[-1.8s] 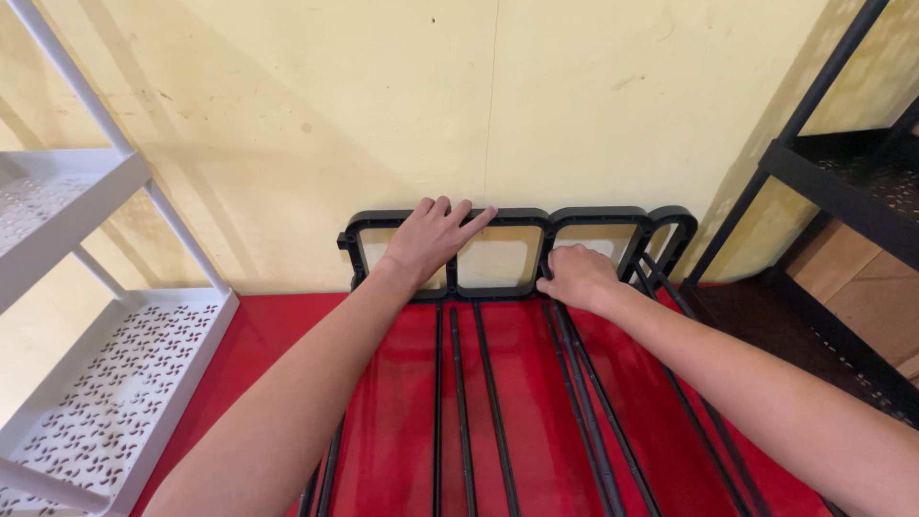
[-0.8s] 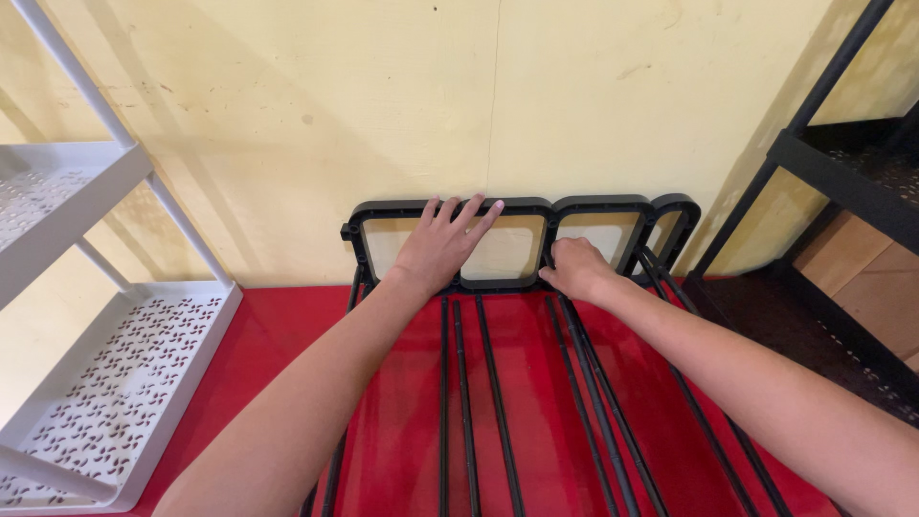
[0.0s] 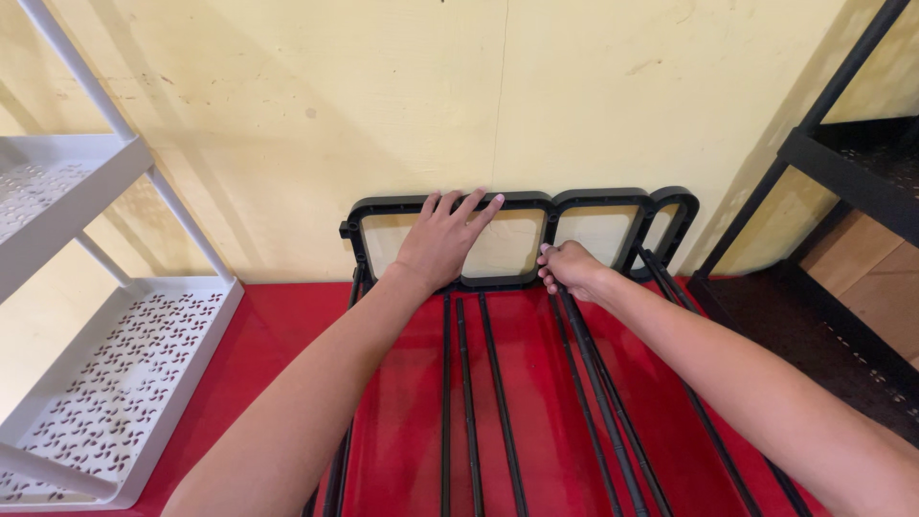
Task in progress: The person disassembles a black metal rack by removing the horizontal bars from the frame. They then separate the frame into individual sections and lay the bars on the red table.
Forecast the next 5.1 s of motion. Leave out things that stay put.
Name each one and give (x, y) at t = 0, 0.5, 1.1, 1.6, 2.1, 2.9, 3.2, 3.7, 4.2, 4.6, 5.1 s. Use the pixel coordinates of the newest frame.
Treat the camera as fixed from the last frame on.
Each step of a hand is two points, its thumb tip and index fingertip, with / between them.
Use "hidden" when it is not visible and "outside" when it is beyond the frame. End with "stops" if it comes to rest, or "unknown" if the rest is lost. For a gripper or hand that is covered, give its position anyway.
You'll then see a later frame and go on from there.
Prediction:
black metal rod: (600, 395) (606, 397) (607, 397) (608, 394) (604, 398) (606, 395) (601, 395) (617, 399) (602, 400) (606, 404) (631, 403)
right hand: (543, 247)/(541, 264) (543, 247)/(542, 260) (543, 244)/(541, 262) (544, 244)/(541, 262) (544, 244)/(540, 260) (546, 250)/(542, 266) (544, 250)/(546, 273) (550, 268)/(562, 259) (545, 249)/(540, 267) (547, 258)/(555, 270) (557, 270)/(563, 264)

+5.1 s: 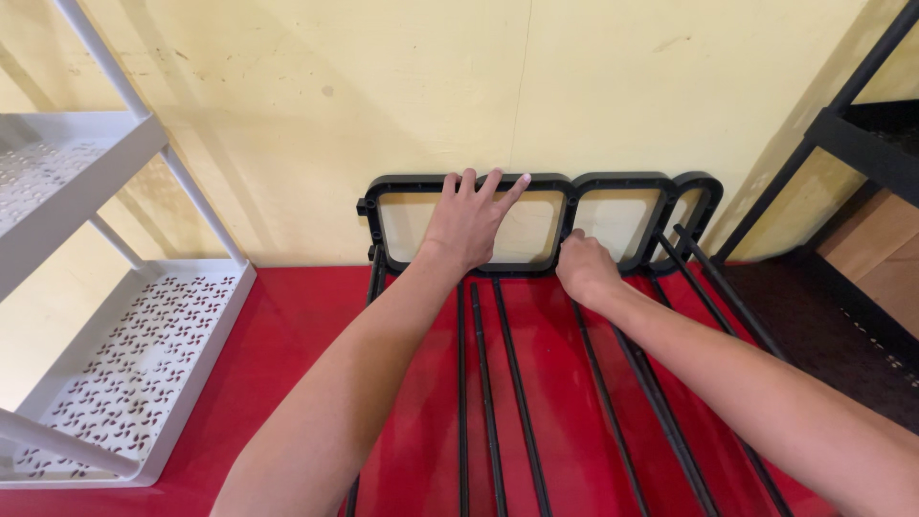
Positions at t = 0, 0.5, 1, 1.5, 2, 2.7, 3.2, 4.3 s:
black metal rod: (646, 388) (634, 393) (631, 393) (609, 391) (546, 400) (521, 406) stops
left hand: (478, 231)/(525, 174) (478, 239)/(528, 175) (492, 235)/(524, 179) (492, 237)/(522, 178) (491, 239)/(525, 177) (442, 236)/(457, 176) (355, 266)/(343, 261) (388, 274)/(388, 295)
right hand: (571, 254)/(577, 249) (562, 240)/(563, 265) (556, 237)/(555, 255) (559, 230)/(551, 247) (520, 297)/(536, 280) (466, 349)/(476, 316) (422, 234)/(401, 184) (422, 224)/(412, 182)

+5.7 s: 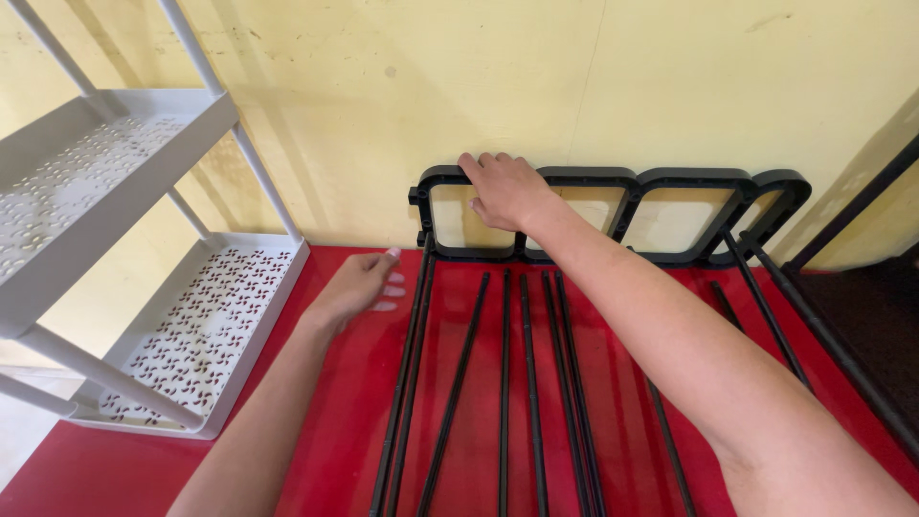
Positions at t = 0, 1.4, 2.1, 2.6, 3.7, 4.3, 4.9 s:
black plastic rack side frame: (603, 215) (592, 199) (593, 214) (581, 211) stops
black metal rod: (773, 323) (773, 323) (773, 323) (842, 420) (871, 452) (812, 425) (701, 395)
left hand: (398, 251)/(400, 266) (452, 196)/(396, 155) (429, 198)/(425, 203) (429, 194)/(424, 202) stops
right hand: (478, 202)/(470, 163) (549, 179)/(570, 143) (691, 181)/(711, 171) (715, 235)/(733, 239) (718, 224)/(718, 237) (707, 235)/(696, 244) (753, 224)/(780, 217)

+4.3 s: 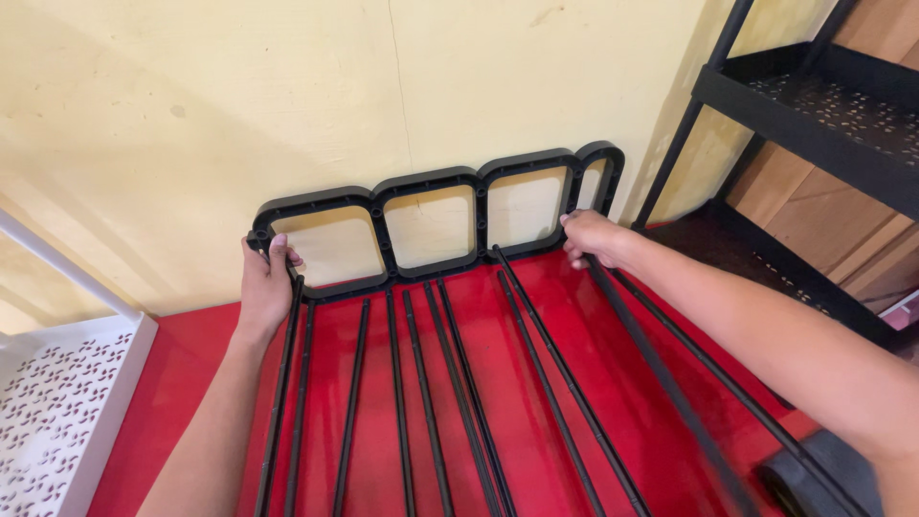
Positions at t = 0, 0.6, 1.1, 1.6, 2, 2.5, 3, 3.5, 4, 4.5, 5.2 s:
black plastic rack side frame: (444, 221) (443, 220) (440, 224) (438, 225) (434, 225) (438, 217) (409, 175) (341, 138) (357, 107) (267, 130) (138, 162)
black metal rod: (663, 373) (554, 389) stops
black rack section with protruding rods: (732, 381) (732, 381) (731, 359) (636, 299) stops
left hand: (279, 235)/(279, 243) (277, 236)/(278, 243) (281, 241)/(264, 249) (269, 258)/(246, 257) (276, 276)/(255, 268) (273, 285)/(252, 270) (299, 258)/(278, 240) (328, 233)/(317, 208) (300, 200)/(291, 178) (210, 219)/(195, 202) (101, 266)/(87, 251)
right hand: (562, 218)/(557, 227) (588, 202)/(609, 191) (619, 231)/(641, 215) (560, 191)/(566, 151) (429, 215)/(423, 173) (431, 195)/(425, 165) (433, 142)/(435, 110) (421, 82)/(434, 63) (419, 61)/(442, 51) (329, 126)/(349, 114) (232, 196)/(234, 119)

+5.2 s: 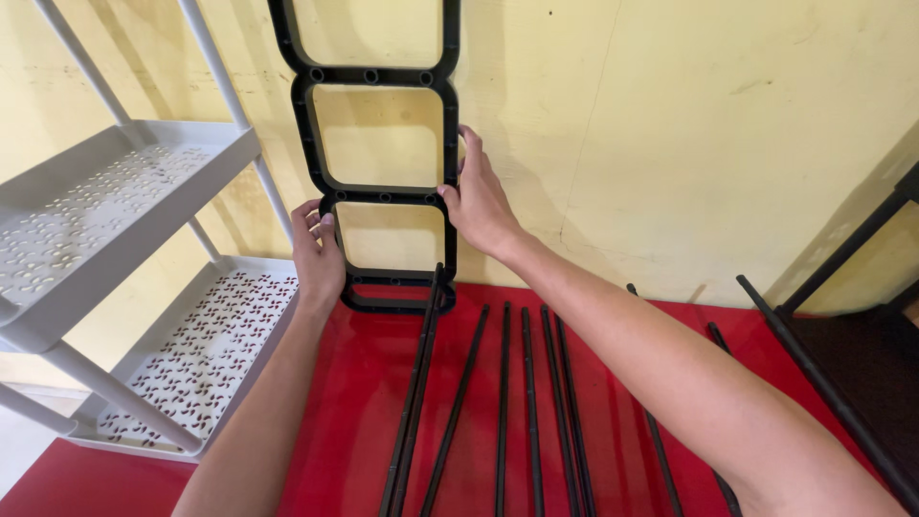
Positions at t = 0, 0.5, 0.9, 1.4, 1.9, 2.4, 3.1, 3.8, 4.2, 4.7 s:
black plastic rack side frame: (376, 144) (353, 141) stops
black rack section with protruding rods: (821, 381) (821, 381) (821, 381) (821, 381) (821, 381) (860, 436) outside outside (905, 426) (890, 429)
left hand: (327, 216)/(319, 203) (309, 215)/(298, 206) (341, 202)/(340, 196) (411, 291)/(415, 280) (404, 396)/(388, 356) (393, 427)/(384, 378) (388, 416)/(386, 341) (410, 371)/(425, 341) (479, 408)/(427, 373) (484, 389)/(470, 370)
right hand: (440, 186)/(462, 125) (433, 205)/(451, 128) (534, 183)/(553, 107) (656, 320)/(652, 245) (770, 358)/(808, 291) (775, 366)/(804, 381) (861, 309)/(870, 321) (835, 323)/(845, 324) (810, 333)/(818, 328) (808, 345)/(823, 345)

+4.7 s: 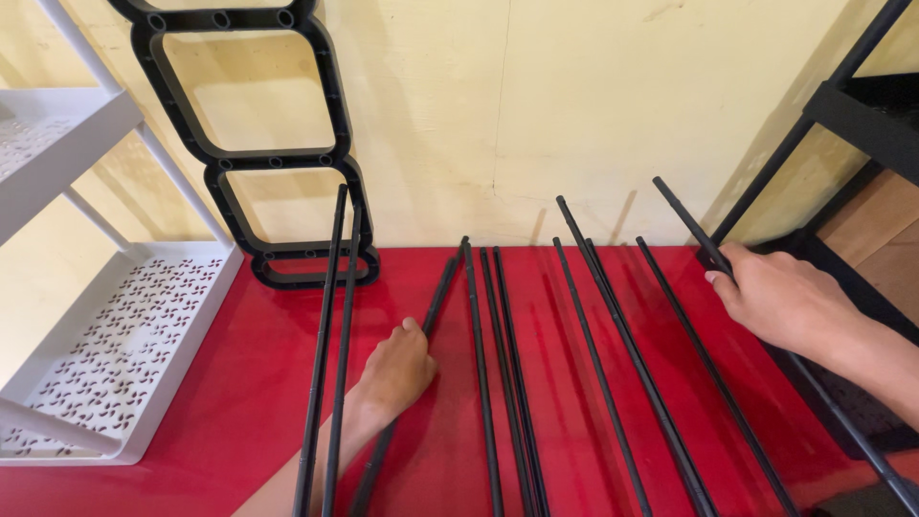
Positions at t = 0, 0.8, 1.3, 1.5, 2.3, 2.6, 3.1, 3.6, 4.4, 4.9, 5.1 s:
bundle of black metal rods: (405, 376) (451, 338) (439, 339) (419, 339) (287, 342) (243, 360) (150, 376) (46, 196) (408, 40) (399, 116) (395, 122)
black rack section with protruding rods: (784, 345) (784, 356) (785, 356) (786, 356) (785, 355) (779, 351) (777, 350) (781, 349) (779, 341) (772, 336) (770, 328)
left hand: (423, 358)/(407, 341) (531, 348)/(475, 312) (476, 324)/(475, 308) (459, 321)/(465, 306) (335, 339)/(322, 347) (302, 357)/(272, 366) (198, 379)/(161, 395) (24, 53)/(53, 113) outside (434, 87)/(429, 126) (432, 127)/(430, 160)

